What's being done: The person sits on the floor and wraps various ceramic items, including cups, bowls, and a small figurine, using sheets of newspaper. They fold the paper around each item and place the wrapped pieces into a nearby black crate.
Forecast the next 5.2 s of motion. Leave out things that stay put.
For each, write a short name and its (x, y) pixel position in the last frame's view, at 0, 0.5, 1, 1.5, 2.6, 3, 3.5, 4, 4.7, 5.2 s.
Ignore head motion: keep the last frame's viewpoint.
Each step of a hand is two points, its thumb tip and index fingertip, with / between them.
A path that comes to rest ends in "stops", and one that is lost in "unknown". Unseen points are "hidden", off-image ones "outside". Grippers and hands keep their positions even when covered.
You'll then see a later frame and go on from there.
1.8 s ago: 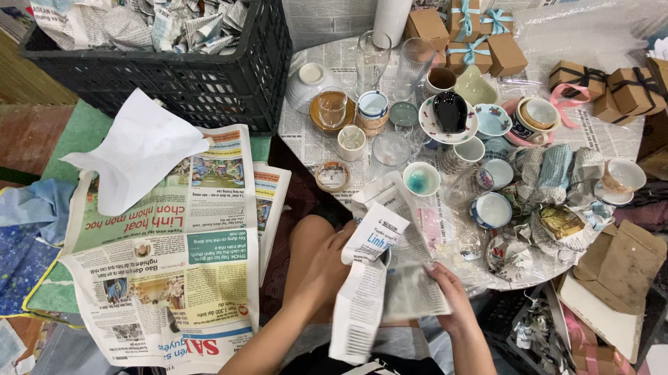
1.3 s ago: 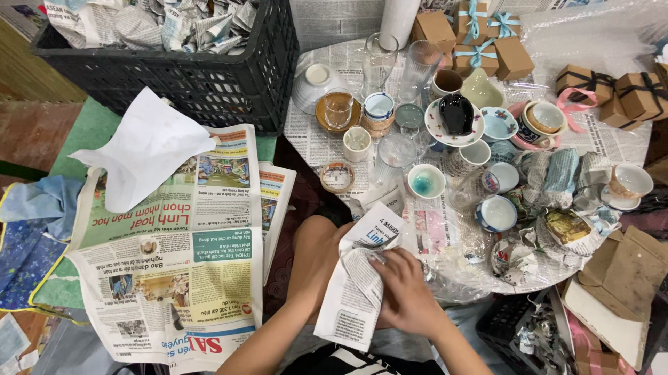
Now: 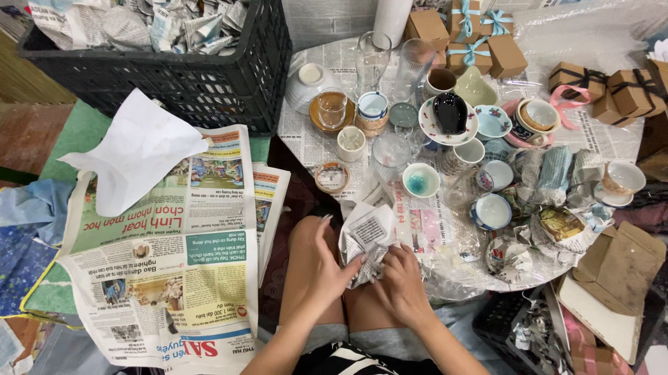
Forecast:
black-and-white newspaper wrapping: (367, 242) (365, 243) (369, 253) (370, 247) (364, 259) (359, 263) (377, 269) (379, 236) (386, 239) (388, 246)
left hand: (360, 257)/(329, 224) (355, 249)/(333, 215) (360, 240)/(359, 221) (358, 242)/(358, 233) (361, 251)/(361, 230) (353, 248)/(362, 233) (368, 245)/(368, 238) (368, 256)/(350, 207) (371, 252)/(384, 214) (381, 258)/(386, 221)
right hand: (373, 281)/(380, 263) (359, 289)/(366, 259) (379, 259)/(417, 224) (380, 245)/(387, 227) (381, 260)/(384, 234) (377, 265)/(379, 237) (382, 257)/(399, 266) (390, 249)/(388, 252) (402, 260)/(397, 199) (392, 279)/(403, 214)

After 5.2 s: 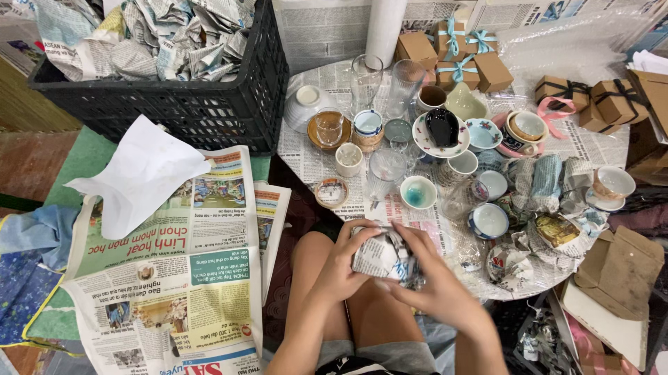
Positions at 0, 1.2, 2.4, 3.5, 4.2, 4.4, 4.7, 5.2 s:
black-and-white newspaper wrapping: (384, 256) (388, 257) (431, 256) (423, 238) (436, 254) (455, 256) (467, 249) (464, 248)
left hand: (379, 269)/(381, 232) (355, 231)/(375, 221) (409, 249)/(424, 216) (433, 269)/(408, 230) (447, 282)/(424, 221) (451, 279)/(450, 228) (459, 271)/(459, 224) (461, 271)/(459, 221)
right hand: (389, 288)/(397, 224) (381, 283)/(401, 247) (462, 242)/(427, 227) (458, 240)/(432, 221) (452, 264)/(463, 243) (464, 269)/(479, 250) (483, 261)/(488, 246) (480, 225)/(498, 204)

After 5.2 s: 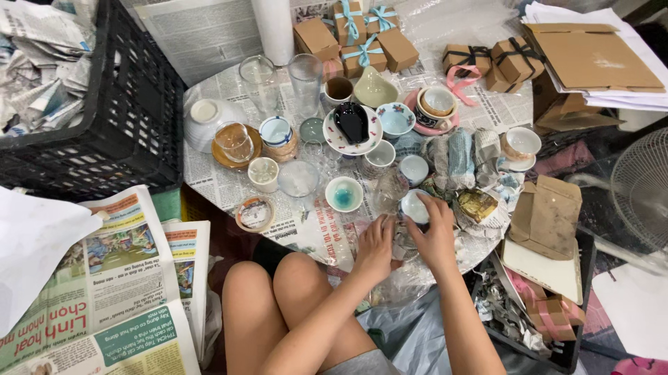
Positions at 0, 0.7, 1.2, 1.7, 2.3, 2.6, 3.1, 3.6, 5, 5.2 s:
newspaper sheet with blue panel: hidden hidden hidden (41, 91) (187, 244) (253, 273) (292, 267) (296, 266) (271, 281) (269, 292)
left hand: (402, 267)/(390, 217) (244, 263)/(237, 244) (53, 204)/(27, 184) (14, 95)/(9, 86) (175, 243)/(166, 259) (241, 273)/(236, 284) (270, 304)/(232, 277) (236, 288)/(240, 278) (189, 284)/(202, 280) (195, 291)/(205, 286)
right hand: (407, 221)/(420, 196) (378, 206)/(397, 194) (251, 200)/(252, 177) (92, 152)/(83, 122) (203, 283)/(180, 258) (284, 290)/(278, 267) (331, 259)/(329, 256) (346, 248)/(338, 246) (341, 296)/(331, 290) (316, 301)/(318, 287)

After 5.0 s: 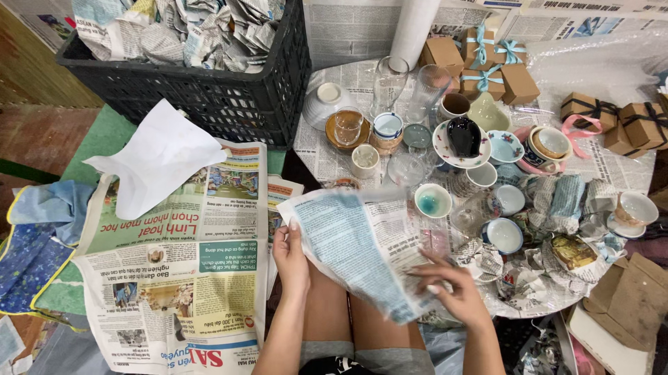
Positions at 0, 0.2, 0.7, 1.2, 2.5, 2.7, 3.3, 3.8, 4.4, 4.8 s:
newspaper sheet with blue panel: (360, 248) (351, 259) (340, 251) (350, 265) (369, 268) (364, 271) (392, 270) stops
left hand: (292, 226)/(299, 228) (292, 235)/(297, 234) (291, 261)/(256, 244) (299, 241)/(296, 239) (337, 250)/(322, 235) (333, 252)/(320, 244) (356, 246)/(344, 237) stops
right hand: (423, 282)/(413, 274) (393, 281)/(394, 270) (353, 297)/(369, 244) (401, 262)/(413, 246) (420, 227)/(432, 207) (419, 223)/(432, 206) (507, 236)/(517, 228) (497, 211)/(501, 201) (496, 213)/(501, 207) (499, 181)/(503, 179)

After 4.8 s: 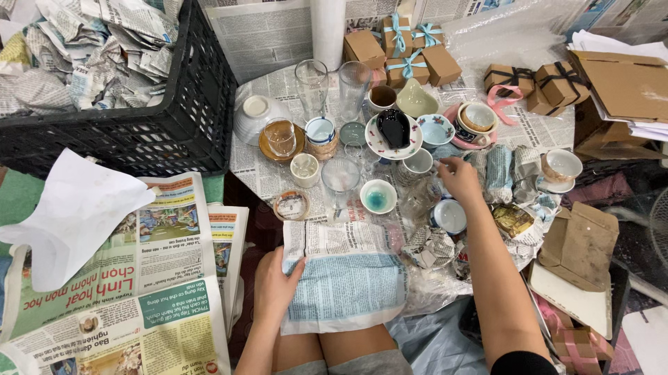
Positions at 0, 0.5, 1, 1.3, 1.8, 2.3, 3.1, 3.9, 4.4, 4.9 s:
newspaper sheet with blue panel: (343, 277) (341, 276) (335, 276) (320, 277) (295, 272) (296, 280) (300, 295) (291, 309) (301, 303) (307, 306)
glossy black ceramic dish: (394, 128) (394, 128) (395, 126) (412, 115) (332, 249) (340, 259) (340, 270) (316, 286) (310, 291) (322, 280)
left hand: (303, 260)/(291, 252) (301, 259)/(288, 250) (293, 261)/(279, 254) (276, 268)/(261, 262) (261, 282)/(245, 274) (265, 303)/(290, 268) (341, 313)/(326, 280) (241, 308)/(229, 295) (263, 302)/(269, 292) (290, 288)/(322, 276)
right hand: (436, 166)/(441, 163) (432, 147)/(438, 146) (408, 136)/(414, 142) (422, 133)/(426, 144) (356, 264)/(358, 271) (362, 271)/(366, 272) (362, 289)/(367, 290) (340, 297)/(346, 299) (334, 302)/(341, 306) (344, 293)/(350, 300)

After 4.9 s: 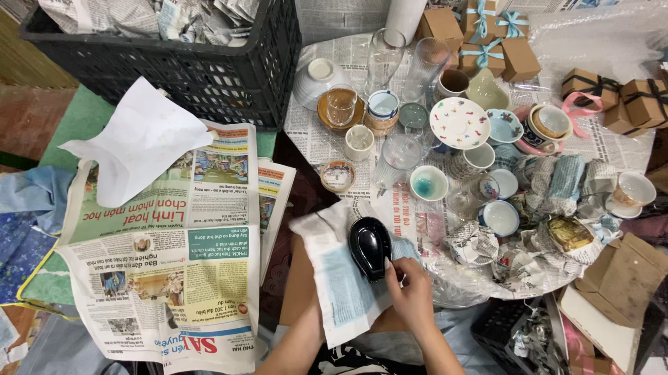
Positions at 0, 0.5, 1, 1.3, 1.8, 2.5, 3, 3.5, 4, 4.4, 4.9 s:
newspaper sheet with blue panel: (348, 269) (373, 249) (368, 250) (363, 246) (375, 243) (376, 227) (366, 227) (386, 227) (382, 238) (375, 242) (377, 243)
glossy black ceramic dish: (369, 247) (364, 251) (374, 232) (376, 231) (381, 230) (388, 229) hidden hidden hidden hidden hidden
left hand: (334, 248)/(367, 244) (347, 237)/(370, 233) (363, 234)/(386, 227) (357, 224)/(385, 217) (360, 227)/(393, 229) (387, 266)/(353, 221) (356, 243)/(361, 224) (378, 256)/(360, 216) (372, 248)/(365, 223) (373, 246)/(365, 223) (375, 235)/(369, 233)
right hand: (388, 264)/(392, 272) (427, 264)/(428, 251) (380, 300)/(382, 264) (365, 328)/(359, 263) (389, 291)/(381, 277) (392, 269)/(387, 256) (374, 291)/(376, 258) (388, 264)/(390, 259) (390, 253)/(408, 222) (387, 240)/(387, 226) (384, 237)/(390, 230)

